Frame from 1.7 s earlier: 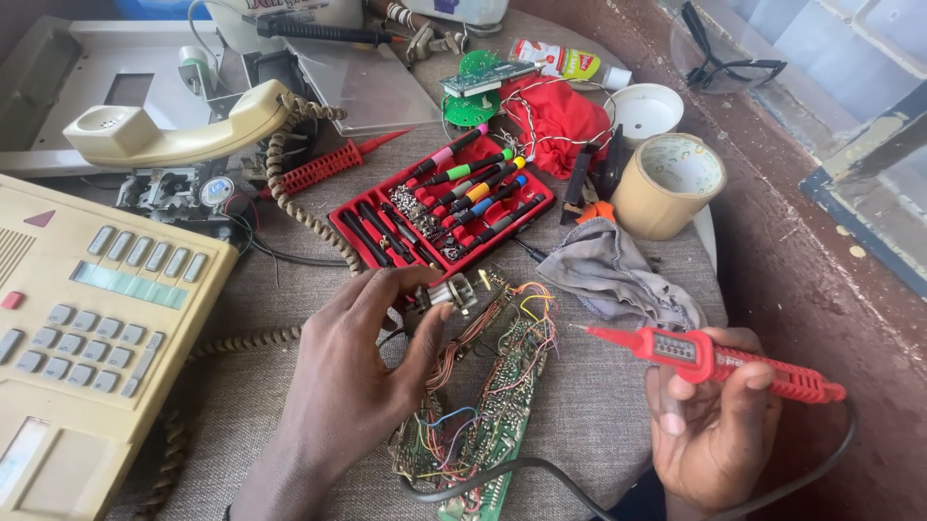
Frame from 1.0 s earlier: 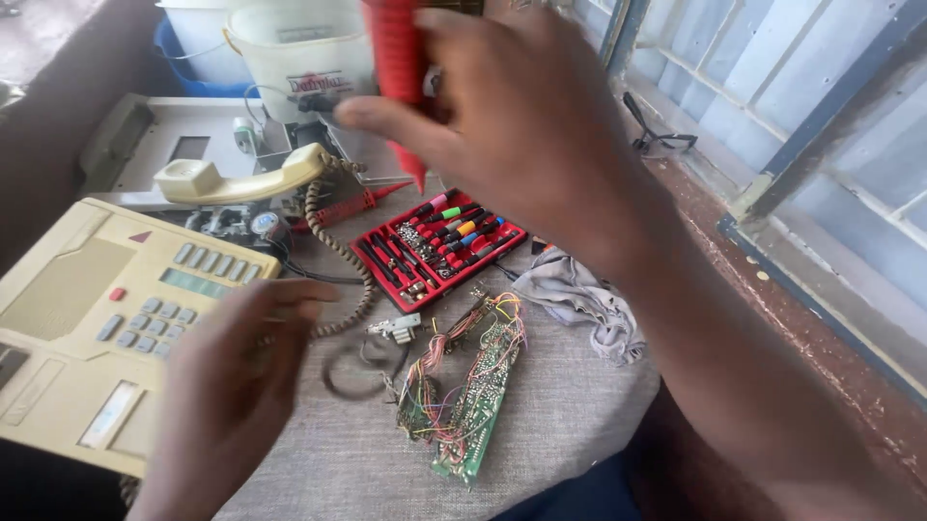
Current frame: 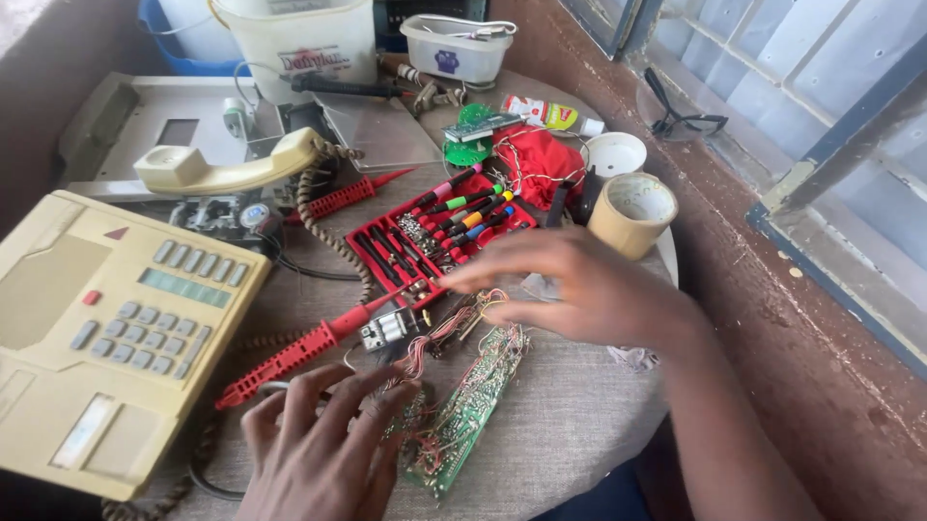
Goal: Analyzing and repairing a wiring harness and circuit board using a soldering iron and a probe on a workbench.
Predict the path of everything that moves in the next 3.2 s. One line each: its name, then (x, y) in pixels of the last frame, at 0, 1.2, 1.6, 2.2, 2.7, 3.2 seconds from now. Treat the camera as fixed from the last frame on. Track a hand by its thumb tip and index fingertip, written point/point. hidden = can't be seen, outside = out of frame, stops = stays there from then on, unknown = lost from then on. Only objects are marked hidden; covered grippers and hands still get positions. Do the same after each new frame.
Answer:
green circuit board with wiring harness: (466, 405) (499, 394) (484, 408) (478, 410) (499, 363) (462, 362)
purple and black precision screwdriver: hidden hidden (525, 261) (538, 440) (663, 428) (678, 323)
left hand: (406, 434)/(412, 389) (467, 442)/(497, 436) (460, 484)/(481, 419) (441, 481)/(474, 419) (483, 418)/(485, 360) (410, 386)/(448, 364)
right hand: (486, 327)/(447, 287) (523, 267)/(525, 246) (514, 282)/(510, 267) (572, 464)/(514, 434) (622, 445)/(595, 426) (661, 331)/(650, 308)

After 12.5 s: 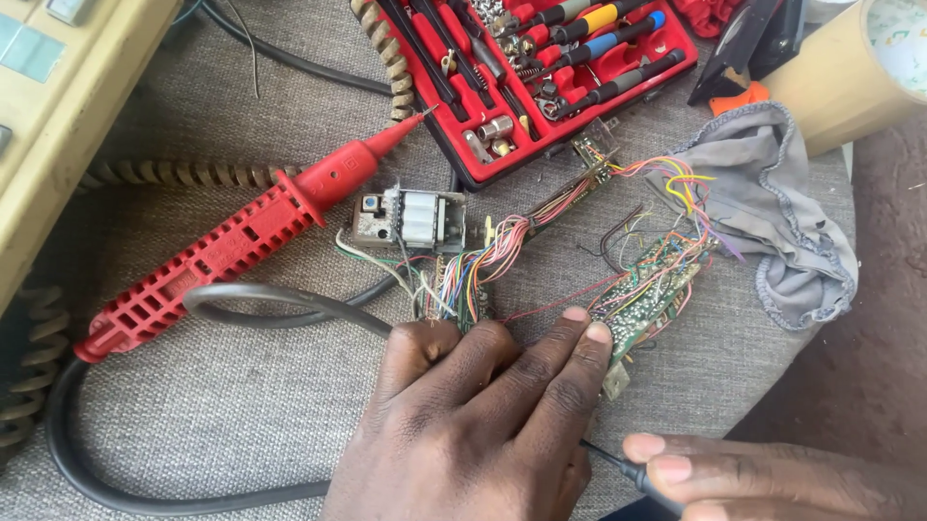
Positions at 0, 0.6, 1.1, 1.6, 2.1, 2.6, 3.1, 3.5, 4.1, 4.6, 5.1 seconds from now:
green circuit board with wiring harness: (626, 318) (628, 320) (633, 322) (636, 328) (630, 323) (638, 325) (636, 325) (638, 325) (642, 326) (644, 331) (636, 334)
purple and black precision screwdriver: hidden hidden (642, 474) (642, 476) (689, 491) (713, 505) (785, 471) (702, 501) outside (691, 519) (643, 493)
left hand: (560, 407)/(600, 333) (565, 391)/(593, 328) (579, 405)/(599, 328) (579, 405)/(600, 337) (560, 397)/(597, 330) (573, 420)/(608, 341) (572, 410)/(604, 337) (572, 397)/(606, 335) (583, 407)/(611, 341) (586, 407)/(612, 346) (577, 419)/(606, 348)

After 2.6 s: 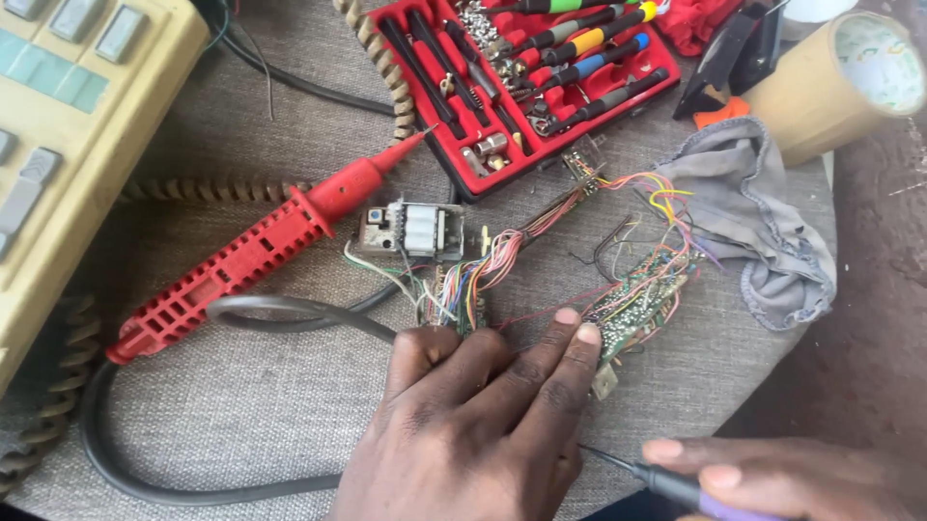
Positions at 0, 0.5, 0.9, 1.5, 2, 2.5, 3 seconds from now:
purple and black precision screwdriver: (702, 496) (768, 461) (694, 495) (708, 504) (670, 499) (620, 469) outside
left hand: (561, 410)/(591, 334) (560, 399)/(587, 329) (559, 386)/(588, 328) (569, 396)/(593, 333) (572, 396)/(594, 337) (564, 407)/(589, 340) (568, 436)/(597, 352)
right hand: outside/(716, 484) (676, 483)/(680, 429) (698, 463)/(660, 457) outside/(657, 443) outside/(634, 481) outside outside/(637, 435)

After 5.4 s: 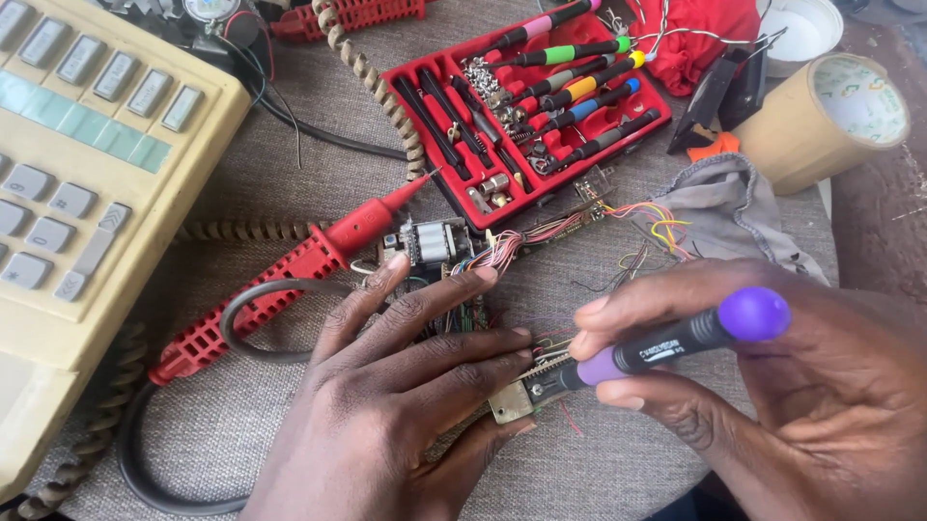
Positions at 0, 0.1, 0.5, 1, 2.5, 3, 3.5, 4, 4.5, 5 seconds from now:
green circuit board with wiring harness: (550, 369) (552, 369) (548, 369) (552, 371) (575, 355) (575, 353) (581, 350) (587, 364) (597, 354) (598, 364)
purple and black precision screwdriver: hidden (669, 347) (674, 349) (667, 365) (611, 238) (594, 232) (641, 214) (747, 262) (723, 225) (717, 221)
left hand: (530, 417)/(537, 365) (535, 413)/(541, 365) (530, 417)/(539, 361) (536, 435)/(538, 363) (512, 395)/(521, 351) (517, 394)/(514, 334) (523, 397)/(521, 328) (541, 423)/(534, 358) (529, 345)/(552, 354) (534, 399)/(548, 374)

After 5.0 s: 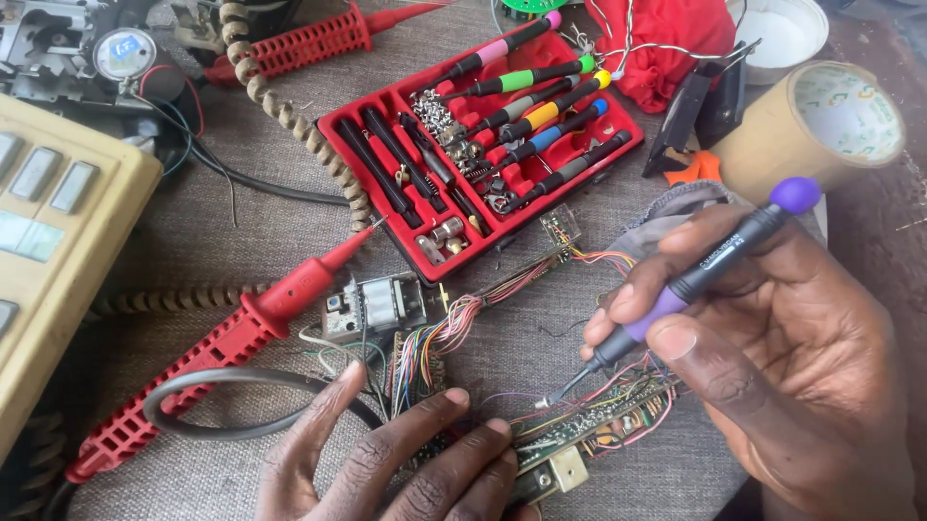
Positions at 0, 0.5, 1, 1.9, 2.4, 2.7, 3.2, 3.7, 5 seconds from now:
green circuit board with wiring harness: (572, 431) (593, 455) (593, 455) (593, 455) (593, 455) (625, 462) (582, 445) (571, 454) (557, 453)
purple and black precision screwdriver: (688, 285) (655, 302) (668, 265) outside outside outside (767, 480) (772, 500) hidden
tiny metal screw: hidden (509, 345) (515, 334) (650, 353) (722, 364) stops
left hand: (502, 475)/(517, 446) (486, 420)/(510, 401) (534, 362)/(540, 268) (773, 402)/(810, 396) (800, 455)/(845, 388) (661, 445)/(706, 404) (613, 414)/(639, 398) (617, 427)/(648, 395) (609, 418)/(618, 422)
right hand: (670, 335)/(672, 261) (601, 333)/(645, 289) (618, 300)/(652, 252) outside outside outside (705, 513)/(724, 420) outside/(704, 447) unknown

